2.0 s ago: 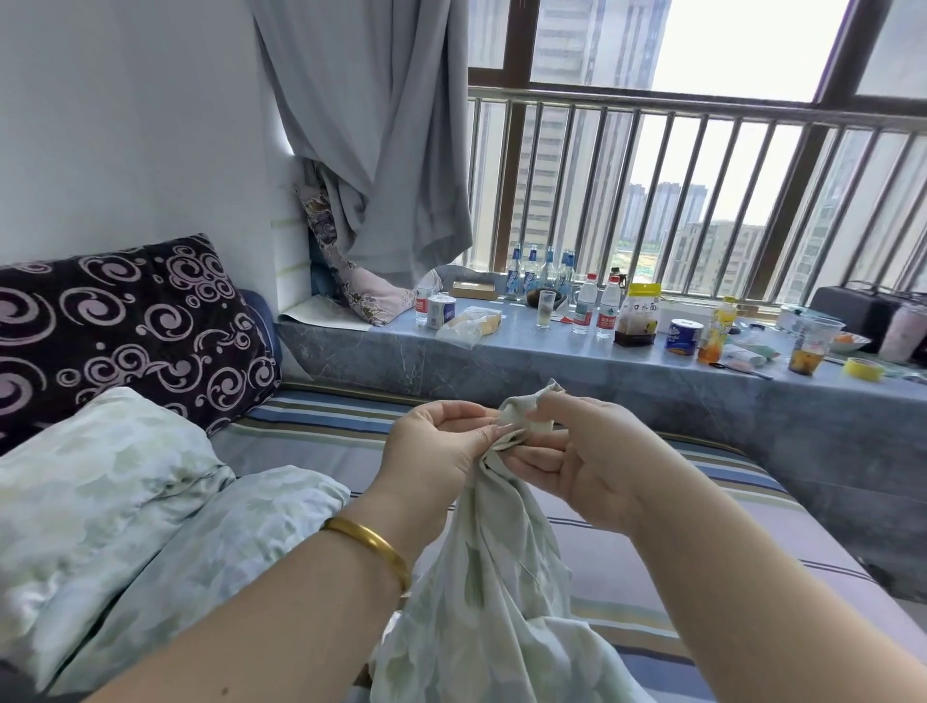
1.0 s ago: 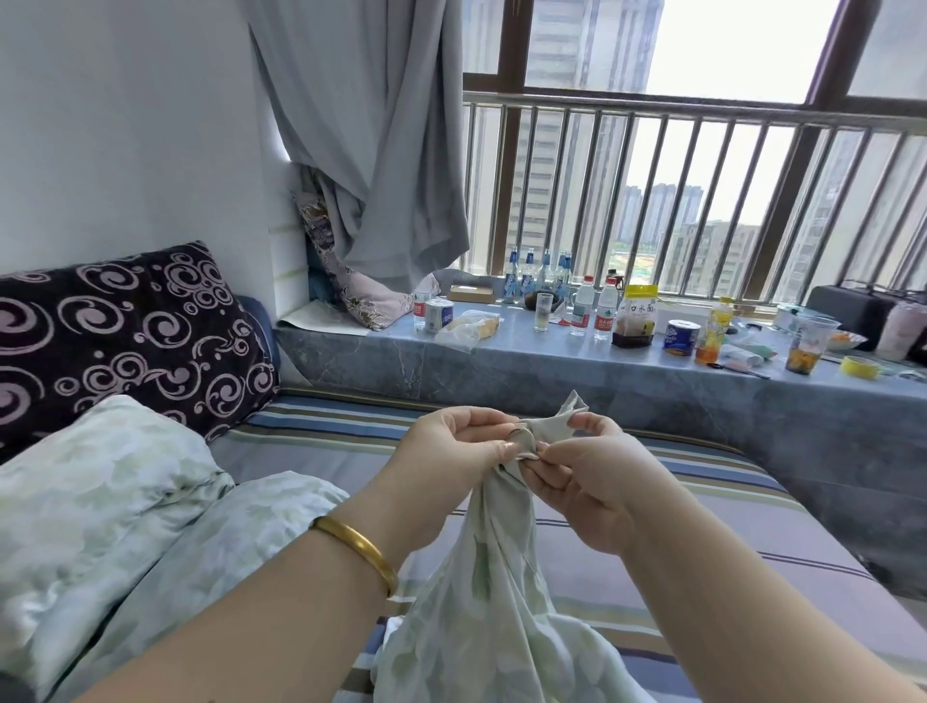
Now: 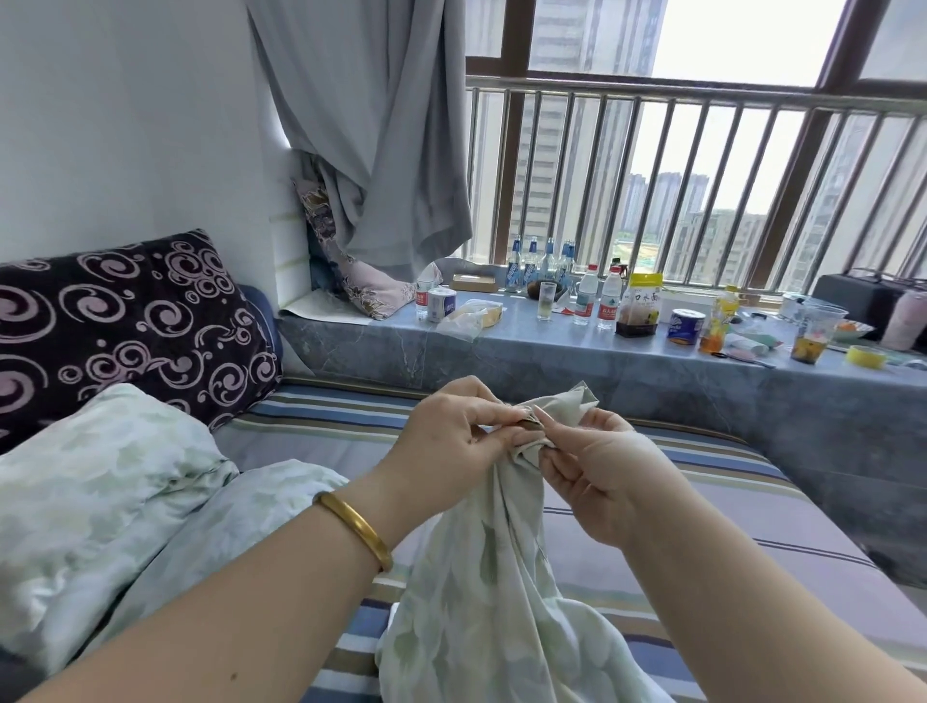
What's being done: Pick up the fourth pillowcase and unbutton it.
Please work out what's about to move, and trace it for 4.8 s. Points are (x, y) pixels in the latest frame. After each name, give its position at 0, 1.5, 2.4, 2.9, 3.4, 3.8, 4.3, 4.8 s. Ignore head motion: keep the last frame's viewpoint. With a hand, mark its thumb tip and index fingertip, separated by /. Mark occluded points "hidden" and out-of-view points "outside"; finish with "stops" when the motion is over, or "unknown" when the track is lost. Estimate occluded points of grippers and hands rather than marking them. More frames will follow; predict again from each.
pale green leaf-print pillowcase with buttons: (490, 609) (517, 589) (526, 618) (522, 630) (533, 635) (528, 637) (532, 645) (528, 665)
left hand: (527, 426)/(532, 406) (514, 348)/(502, 396) (548, 391)/(525, 463) (521, 440)/(542, 450) (547, 446)/(548, 443) (510, 442)/(509, 431) (528, 458)/(541, 452) (496, 452)/(495, 462)
right hand: (529, 411)/(554, 408) (525, 369)/(514, 398) (514, 442)/(522, 449) (539, 454)/(524, 474) (539, 421)/(542, 460) (527, 435)/(547, 444) (523, 451)/(529, 473) (500, 465)/(516, 498)

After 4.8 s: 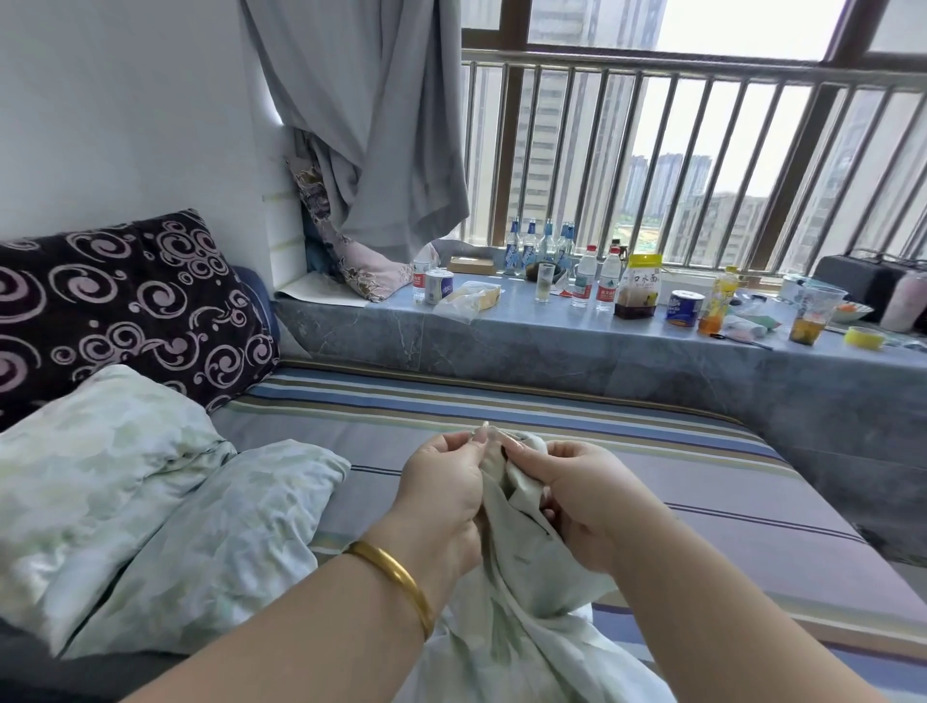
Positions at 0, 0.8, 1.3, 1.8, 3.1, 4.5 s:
pale green leaf-print pillowcase with buttons: (519, 631) (522, 622) (520, 609) (517, 607) (514, 613) (520, 616)
left hand: (489, 426)/(488, 436) (496, 407)/(501, 419) (501, 386)/(509, 399) (499, 392)/(520, 404) (494, 440)/(527, 418) (542, 424)/(528, 399)
right hand: (492, 437)/(508, 471) (515, 429)/(506, 440) (523, 425)/(511, 452) (511, 405)/(508, 446) (528, 415)/(525, 442) (532, 405)/(521, 439)

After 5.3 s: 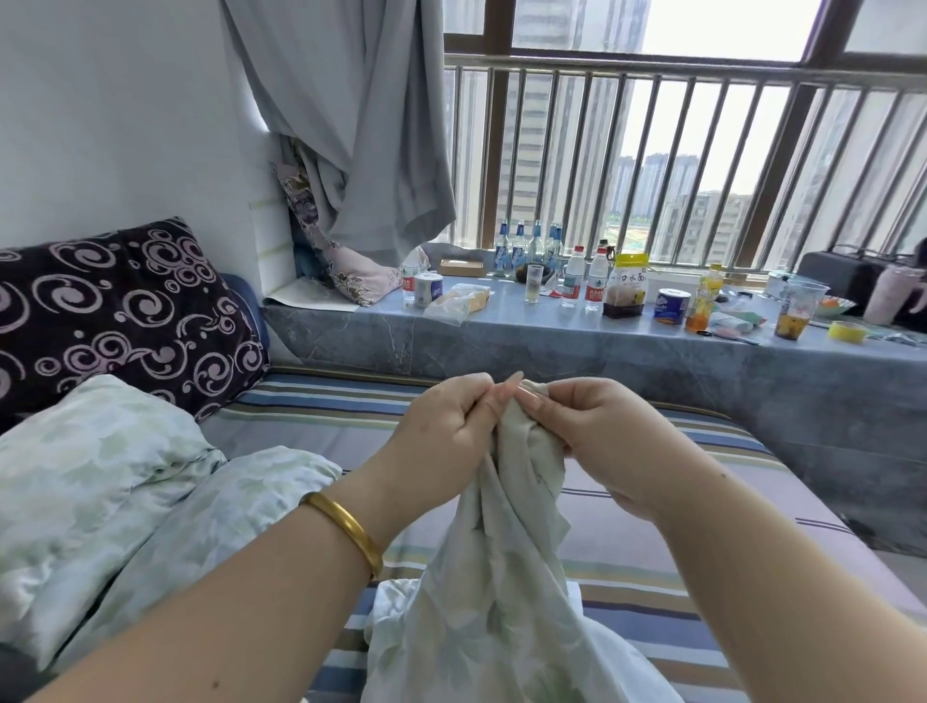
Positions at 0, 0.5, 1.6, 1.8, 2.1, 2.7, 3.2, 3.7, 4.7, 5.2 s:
pale green leaf-print pillowcase with buttons: (500, 602) (497, 598) (518, 618) (526, 635) (543, 630) (534, 622) (538, 629) (539, 624) (519, 627) (505, 633)
left hand: (518, 379)/(480, 429) (499, 366)/(465, 413) (497, 387)/(490, 469) (547, 423)/(541, 509) (571, 419)/(505, 425) (550, 415)/(508, 447) (510, 450)/(522, 444) (532, 434)/(536, 432) (546, 454)/(530, 442) (483, 453)/(441, 484)
right hand: (512, 390)/(500, 424) (511, 376)/(518, 415) (528, 423)/(527, 465) (538, 437)/(529, 467) (520, 448)/(510, 463) (523, 427)/(517, 447) (544, 432)/(526, 435) (548, 423)/(531, 423) (544, 430)/(523, 429) (560, 409)/(543, 422)

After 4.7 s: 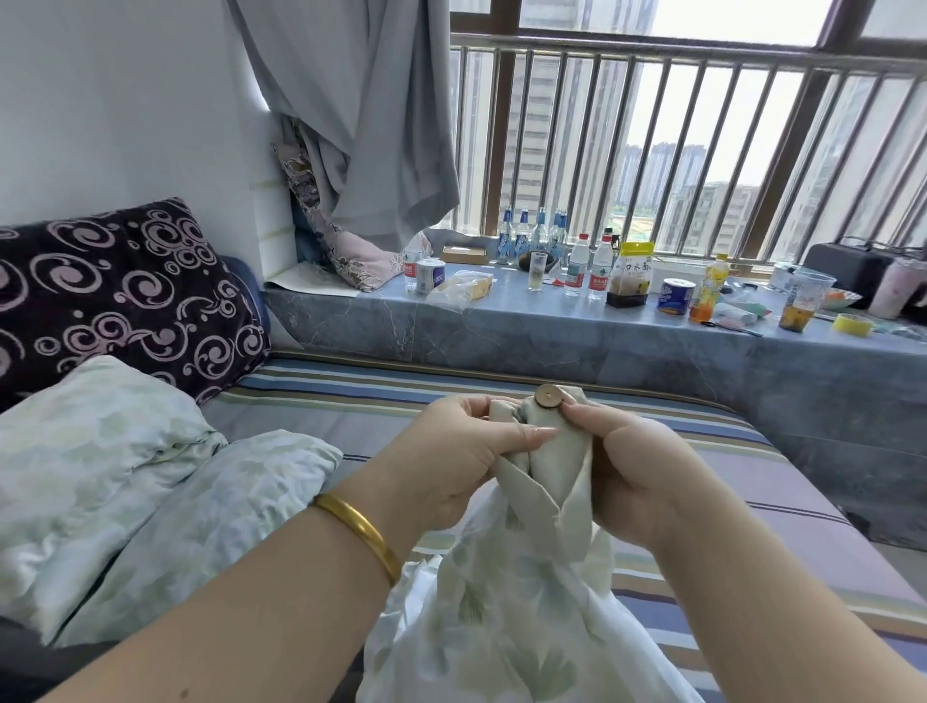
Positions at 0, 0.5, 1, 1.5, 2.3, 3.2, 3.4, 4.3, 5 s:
left hand: (552, 437)/(535, 426) (487, 436)/(445, 467) (502, 411)/(498, 412) (501, 387)/(497, 395) (500, 424)/(526, 416) (528, 414)/(517, 404) (545, 422)/(524, 411) (518, 372)/(498, 428) (501, 444)/(506, 383)
right hand: (550, 414)/(528, 413) (566, 392)/(549, 406) (512, 405)/(515, 428) (511, 411)/(521, 405) (514, 433)/(528, 445) (514, 383)/(513, 423) (528, 406)/(517, 420) (530, 398)/(534, 372) (510, 379)/(507, 332)

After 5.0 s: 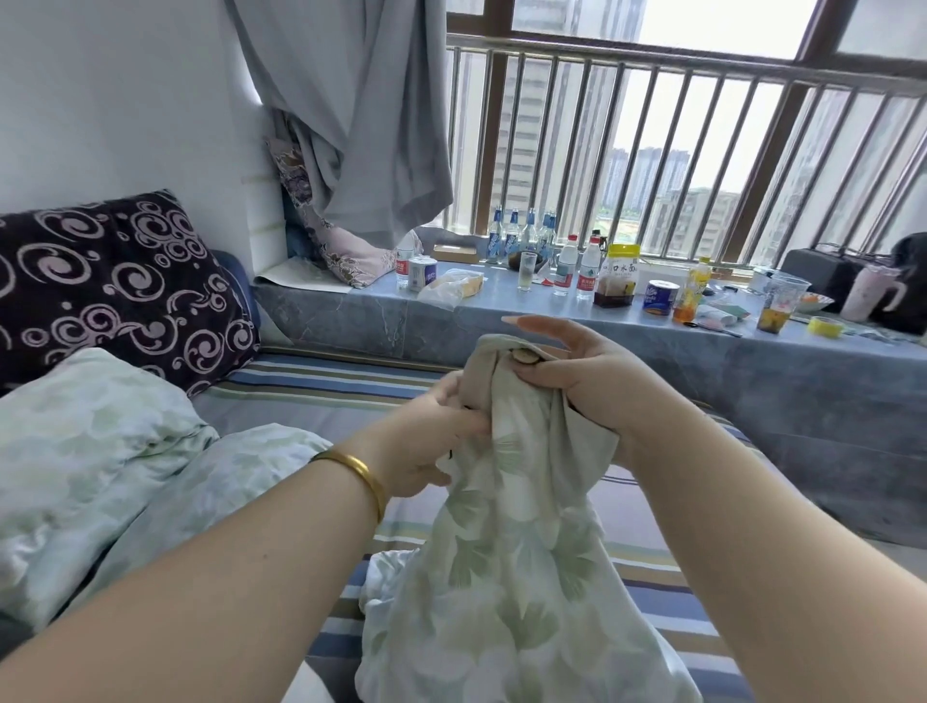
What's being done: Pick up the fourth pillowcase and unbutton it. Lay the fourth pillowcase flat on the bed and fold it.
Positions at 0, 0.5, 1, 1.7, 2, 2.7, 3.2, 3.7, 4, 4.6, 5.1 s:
pale green leaf-print pillowcase with buttons: (519, 565) (485, 516) (425, 307) (638, 427) (727, 463) (618, 528) (556, 525) (585, 516) (622, 533) (640, 509) (631, 534)
left hand: (500, 431)/(504, 374) (430, 302)/(438, 285) (392, 67)/(401, 45) (628, 372)/(634, 371) (740, 419)/(746, 414) (545, 471)/(513, 453) (464, 447)/(457, 451) (521, 433)/(505, 433) (634, 480)/(616, 476) (740, 542)/(725, 526) (648, 495)/(631, 488)
right hand: (510, 369)/(508, 325) (484, 383)/(482, 353) (447, 145)/(457, 132) (645, 392)/(641, 392) (756, 429)/(732, 430) (686, 503)/(689, 497) (568, 474)/(575, 479) (601, 463)/(606, 450) (710, 532)/(724, 521) (817, 588)/(844, 620) (720, 531)/(732, 533)

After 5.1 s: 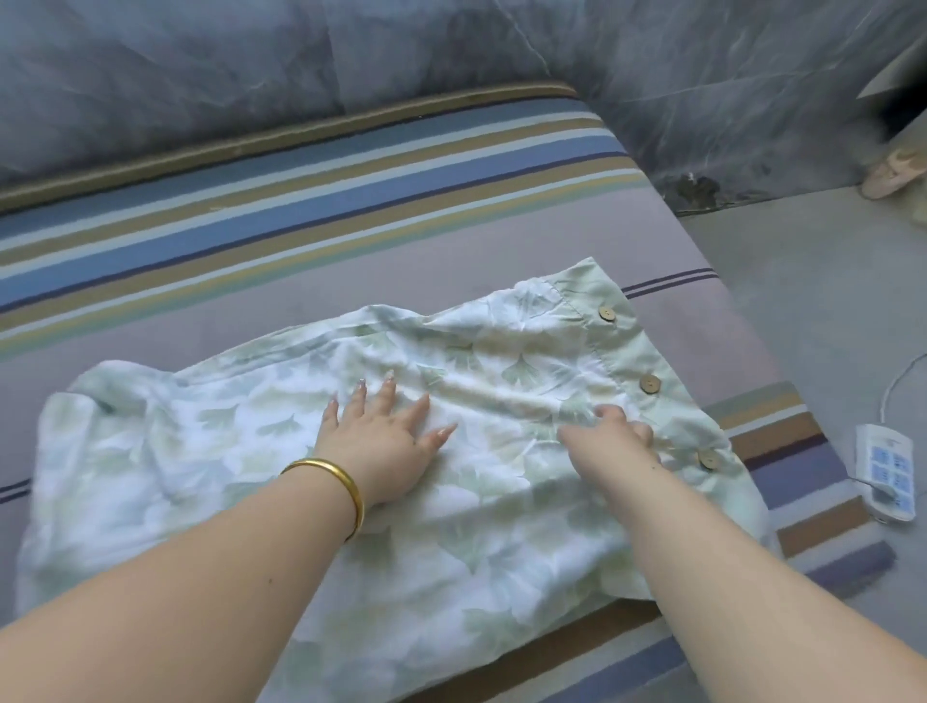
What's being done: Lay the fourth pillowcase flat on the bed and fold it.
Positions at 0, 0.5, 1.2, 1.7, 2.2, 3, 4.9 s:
pale green leaf-print pillowcase with buttons: (427, 500) (333, 523) (308, 525) (234, 588) (247, 568) (189, 556) (237, 673)
left hand: (446, 421)/(430, 384) (180, 475)/(169, 437) (70, 532)/(146, 526) outside/(121, 596) outside/(98, 591) (58, 468)/(134, 470) (46, 528)/(115, 608)
right hand: (572, 433)/(594, 404) (316, 436)/(360, 406) (430, 489)/(411, 495) unknown

